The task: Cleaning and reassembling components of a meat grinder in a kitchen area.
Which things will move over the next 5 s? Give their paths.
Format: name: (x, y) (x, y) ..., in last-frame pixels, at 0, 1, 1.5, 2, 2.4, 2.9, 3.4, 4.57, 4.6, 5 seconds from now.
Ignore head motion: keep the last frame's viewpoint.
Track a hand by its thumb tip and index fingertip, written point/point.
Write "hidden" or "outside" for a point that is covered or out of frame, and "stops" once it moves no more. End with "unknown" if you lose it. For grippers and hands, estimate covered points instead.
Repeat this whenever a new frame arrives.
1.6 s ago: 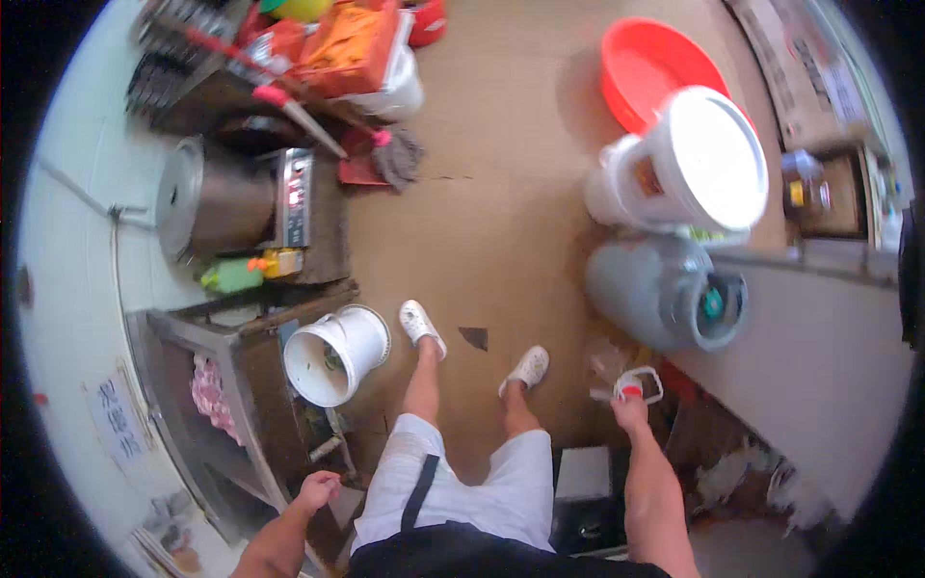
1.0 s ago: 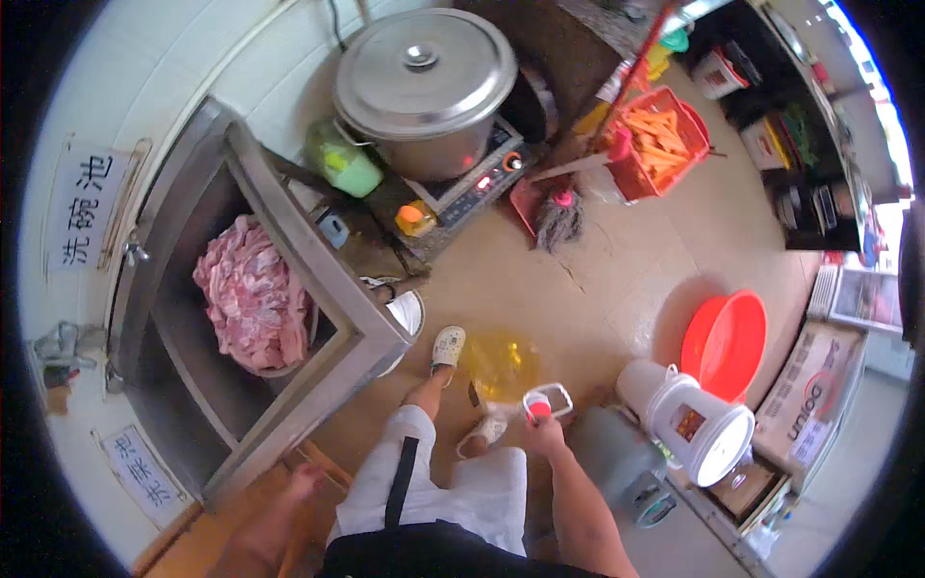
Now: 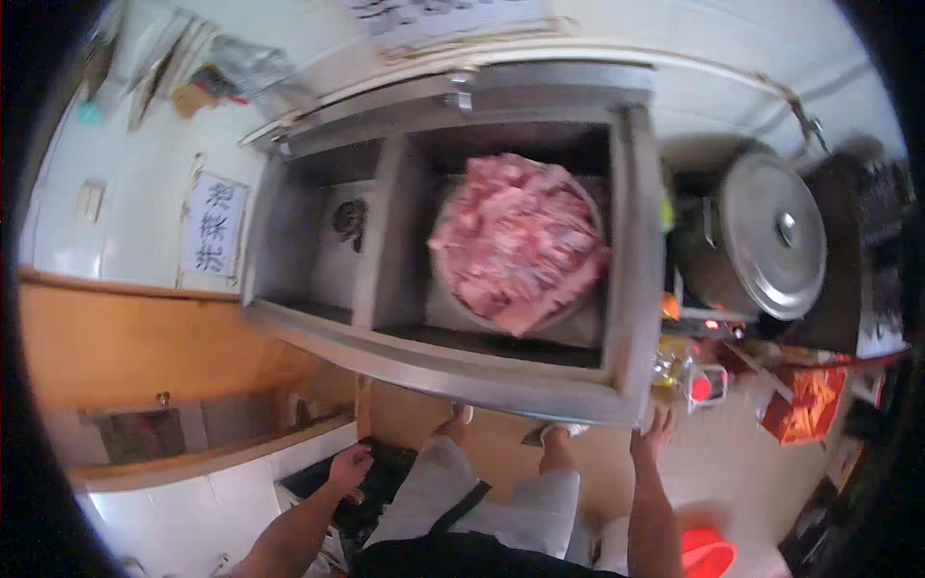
round perforated grinder plate: (348, 220) (373, 223) (348, 225) (355, 230) (344, 218) (336, 195) (328, 172) (345, 186) stops
stained beige dishcloth: hidden (348, 173) (348, 173) (348, 173) (348, 173) (348, 173) hidden (380, 190) (375, 191) (342, 173)
left hand: (371, 465)/(368, 453) (372, 239)/(366, 240) (348, 239)/(343, 236) (358, 242)/(364, 238) (342, 218)/(351, 218) (307, 160)/(335, 161) (330, 160)/(348, 164) (343, 174)/(363, 183) (344, 175)/(363, 185) (329, 165)/(351, 166)
right hand: (635, 429)/(660, 406) (345, 278)/(349, 270) (361, 247)/(374, 241) (365, 239)/(385, 233) (351, 228)/(369, 222) (286, 144)/(294, 135) (342, 163)/(349, 161) (374, 180)/(384, 180) (373, 179)/(380, 181) (334, 179)/(342, 172)

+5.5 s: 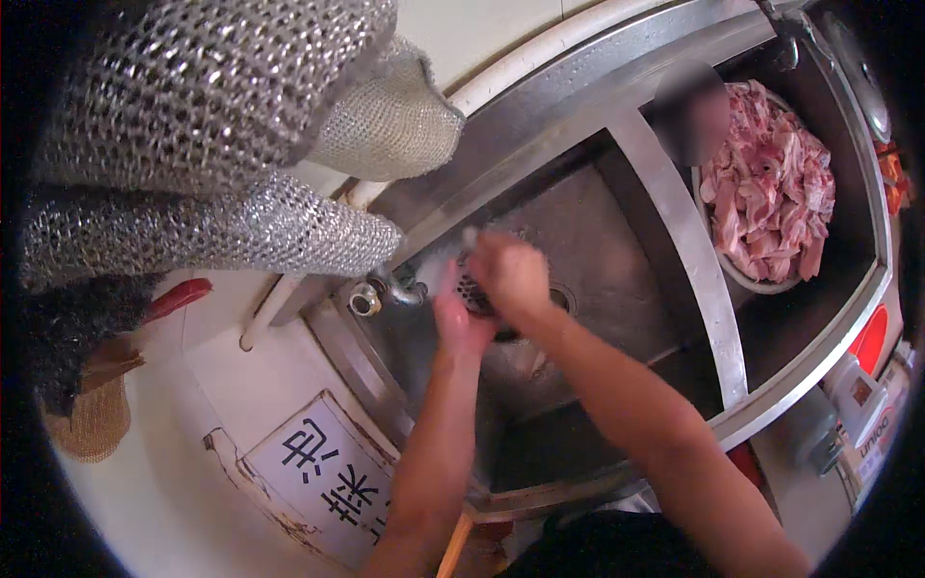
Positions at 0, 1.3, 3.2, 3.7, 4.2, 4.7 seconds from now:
round perforated grinder plate: (474, 288) (451, 311) hidden hidden (663, 380) (769, 557)
stained beige dishcloth: (476, 246) (562, 212) (562, 212) (562, 212) hidden hidden
left hand: (445, 260)/(482, 247) (415, 297)/(427, 282) (487, 363)/(486, 355) (458, 409)/(431, 377) (672, 377)/(682, 359) (788, 549)/(781, 548)
right hand: (478, 261)/(485, 242) (460, 290)/(462, 278) (573, 357)/(570, 342) (642, 400)/(617, 386) (711, 496)/(713, 485) (663, 531)/(666, 527)

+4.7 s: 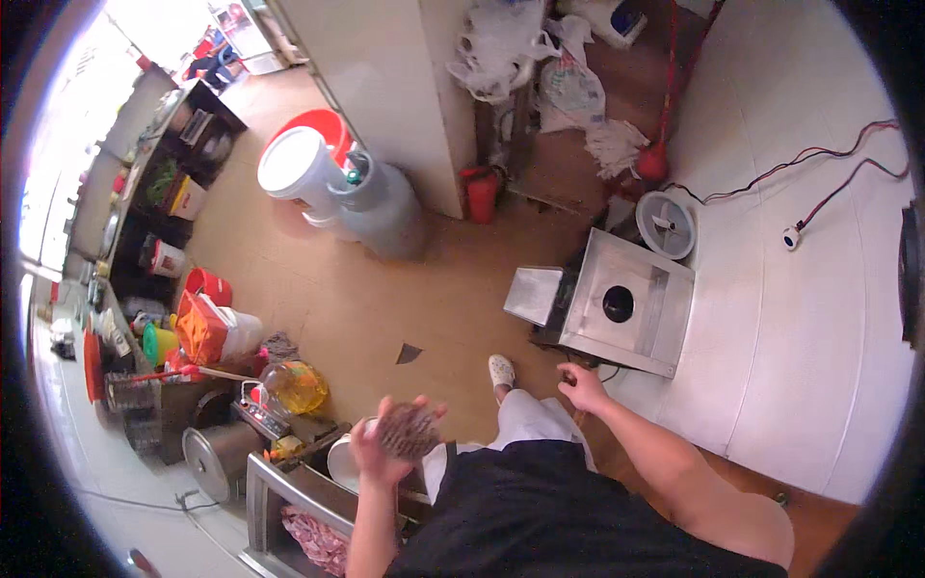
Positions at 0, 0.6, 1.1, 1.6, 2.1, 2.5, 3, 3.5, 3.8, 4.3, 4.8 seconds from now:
round perforated grinder plate: (408, 431) (535, 295) (539, 304) hidden hidden hidden (533, 292) (566, 296) (568, 300) hidden hidden
small metal grinder blade: hidden (533, 276) (541, 290) (560, 293) (564, 292) (564, 288) (567, 290) hidden hidden hidden hidden
left hand: (374, 421)/(391, 400) (539, 297)/(540, 299) (551, 302)/(549, 300) (565, 308)/(564, 300) (566, 308)/(571, 297) (564, 308)/(560, 288) (525, 275)/(547, 277) (564, 284)/(567, 283) stops
right hand: (559, 385)/(560, 369) (539, 297)/(545, 287) (546, 324)/(556, 303) (553, 338)/(555, 327) (554, 335)/(554, 328) (554, 333)/(554, 326) (554, 331)/(553, 325) (555, 336)/(552, 328) (551, 341)/(549, 330) (545, 339)/(545, 330) (544, 341)/(543, 333)

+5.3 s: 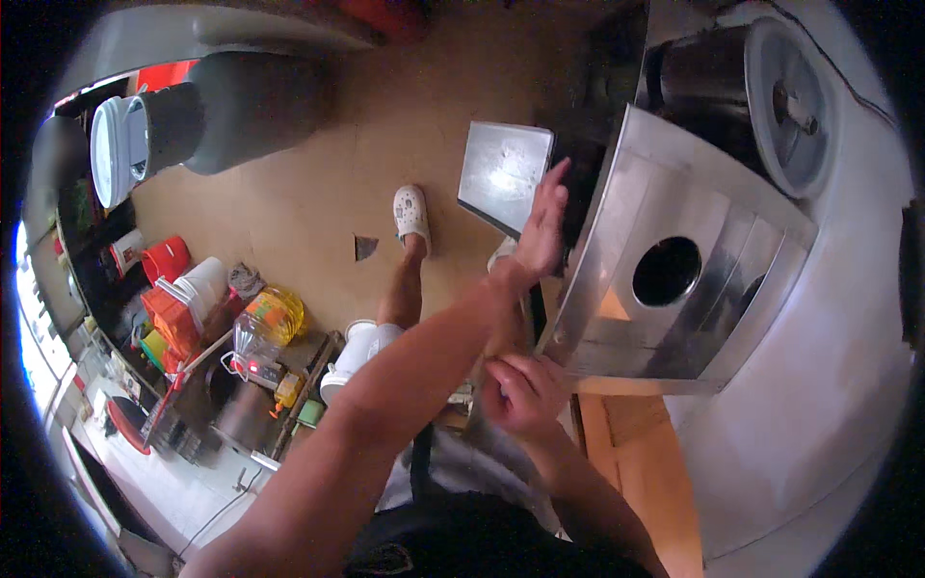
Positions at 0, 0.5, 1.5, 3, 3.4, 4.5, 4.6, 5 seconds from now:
metal grinder locking ring: hidden hidden (434, 549) (460, 525) (469, 521) stops
stained beige dishcloth: hidden hidden (439, 489) (439, 489) (439, 489) (458, 499) (455, 501) (468, 511)
left hand: (562, 186)/(564, 163) (596, 224)/(569, 174) (370, 464)/(366, 455) (474, 509)/(484, 505) (481, 510)/(486, 503) stops
right hand: (498, 374)/(492, 367) (516, 357)/(512, 349) (543, 286)/(538, 274) (472, 554)/(473, 551) (458, 526)/(454, 523) (461, 502)/(460, 499) (456, 503)/(456, 502) (467, 510)/(460, 511)

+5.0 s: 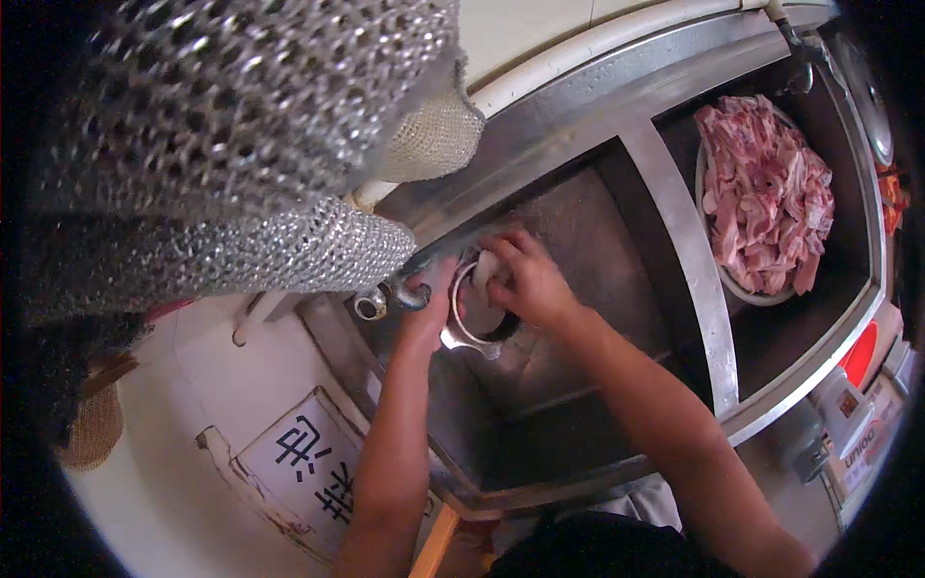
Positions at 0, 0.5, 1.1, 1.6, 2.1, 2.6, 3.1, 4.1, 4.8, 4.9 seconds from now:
metal grinder locking ring: (483, 303) (470, 320) (458, 304) (461, 304) (455, 308) (464, 294) (474, 282) (477, 264) (471, 298) (471, 301)
stained beige dishcloth: (488, 275) (478, 241) (467, 268) (459, 272) (449, 277) (468, 265) (479, 252) (493, 266) (639, 148) (637, 148)
left hand: (444, 262)/(455, 278) (440, 264)/(448, 293) (421, 303)/(440, 309) (422, 302)/(429, 288) (405, 300)/(428, 285) (410, 279)/(433, 269) (427, 283)/(444, 271) (450, 266)/(455, 269) (427, 284)/(433, 281) (430, 283)/(437, 282)
right hand: (495, 278)/(489, 240) (463, 297)/(452, 275) (462, 285)/(471, 256) (459, 288)/(461, 261) (453, 291)/(454, 264) (468, 277)/(469, 255) (472, 272)/(474, 247) (487, 265)/(499, 250) (636, 180)/(648, 158) (647, 166)/(658, 140)

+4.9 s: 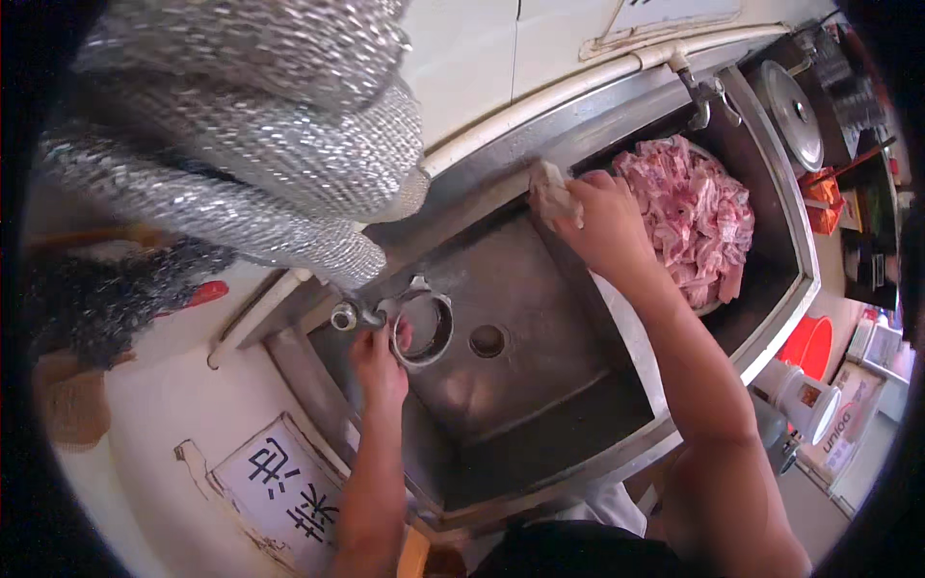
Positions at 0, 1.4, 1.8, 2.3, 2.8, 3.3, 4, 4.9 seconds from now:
metal grinder locking ring: (421, 327) (503, 400) (543, 450) hidden hidden hidden (734, 475) (636, 527)
left hand: (384, 318)/(390, 317) (529, 404)/(494, 366) (540, 420)/(489, 376) (461, 380)/(448, 344) (464, 373)/(452, 360) (451, 548)/(452, 525) (739, 479)/(735, 468) (634, 539)/(633, 521)
right hand: (560, 208)/(571, 187) (517, 446)/(519, 400) (562, 531)/(582, 496) (664, 483)/(666, 477) (573, 515)/(574, 510) (615, 522)/(619, 517) (610, 564)/(609, 571) (607, 572)/(599, 575)

